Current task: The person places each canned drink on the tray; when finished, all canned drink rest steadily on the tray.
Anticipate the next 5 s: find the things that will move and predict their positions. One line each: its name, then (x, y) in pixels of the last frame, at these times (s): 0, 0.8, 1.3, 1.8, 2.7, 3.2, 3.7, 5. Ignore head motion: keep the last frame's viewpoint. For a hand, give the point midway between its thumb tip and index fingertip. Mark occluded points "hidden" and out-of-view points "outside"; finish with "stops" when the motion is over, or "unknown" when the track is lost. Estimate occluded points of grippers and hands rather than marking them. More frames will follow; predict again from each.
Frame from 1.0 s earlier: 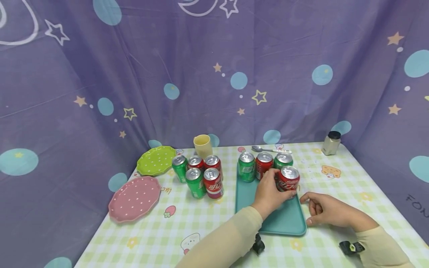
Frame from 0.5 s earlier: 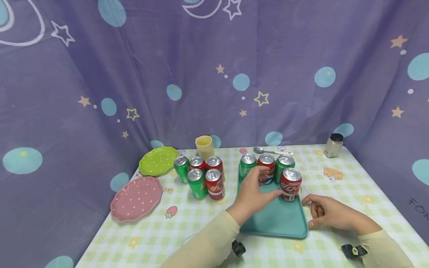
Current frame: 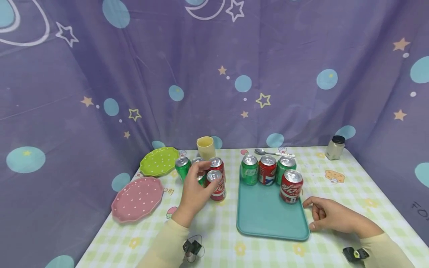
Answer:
green soda can: (201, 180) (198, 184) (198, 183) (198, 183) (191, 180) (192, 175) (224, 169) (267, 182)
left hand: (211, 171) (192, 183) (194, 184) (194, 185) (188, 181) (190, 176) (221, 172) (264, 182)

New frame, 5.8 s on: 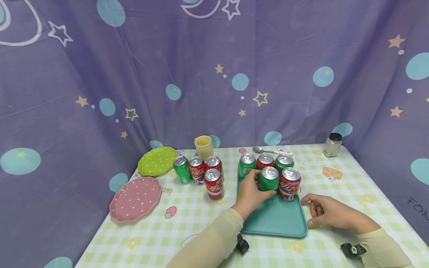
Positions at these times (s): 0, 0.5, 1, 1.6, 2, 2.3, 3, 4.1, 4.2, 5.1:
red cola can: (214, 184) (214, 184) (214, 184) (214, 184) (214, 184) (214, 184) (214, 184) (215, 180) (219, 180) (244, 179)
left hand: (264, 181) (264, 181) (261, 180) (228, 174) (204, 178) (207, 182) (210, 183) (213, 179) (216, 179) (241, 178)

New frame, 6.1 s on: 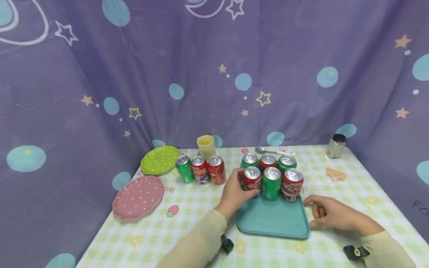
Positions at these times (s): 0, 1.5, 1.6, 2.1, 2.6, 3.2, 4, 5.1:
green soda can: (185, 169) (185, 169) (185, 169) (184, 169) (183, 169) (174, 159) (177, 146) (249, 180)
left hand: (246, 179) (178, 167) (178, 167) (180, 167) (179, 167) (168, 158) (173, 146) (246, 179)

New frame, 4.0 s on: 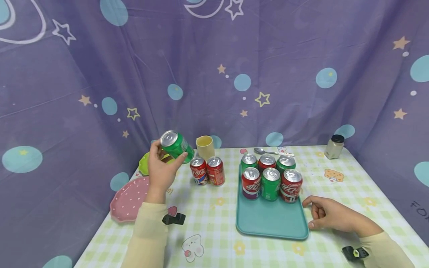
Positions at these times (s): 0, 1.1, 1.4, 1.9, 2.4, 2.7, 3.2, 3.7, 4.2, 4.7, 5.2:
green soda can: (176, 147) (248, 181) (269, 193) (288, 204) (291, 202) stops
left hand: (172, 146) (245, 179) (265, 191) (283, 200) (287, 199) (288, 199) (288, 199) (287, 198) (247, 169) (195, 151) (194, 162)

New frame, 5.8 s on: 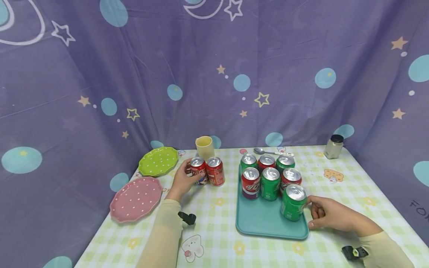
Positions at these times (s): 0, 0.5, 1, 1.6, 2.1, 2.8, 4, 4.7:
red cola can with blue patch: (198, 170) (189, 163) (190, 153) (227, 169) (258, 190) (271, 199) stops
left hand: (194, 166) (184, 159) (185, 149) (223, 165) (255, 187) (268, 196) (268, 196) (218, 158)

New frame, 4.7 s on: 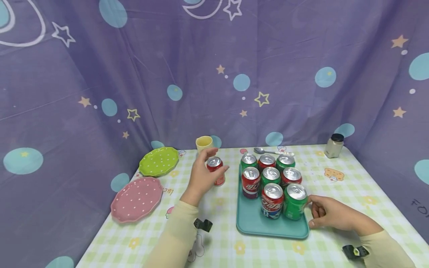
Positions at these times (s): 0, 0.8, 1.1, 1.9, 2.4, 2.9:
red cola can: (215, 169) (215, 170) (214, 169) (240, 193) (249, 199) (251, 199)
left hand: (218, 158) (212, 165) (212, 165) (236, 188) (246, 194) (247, 195)

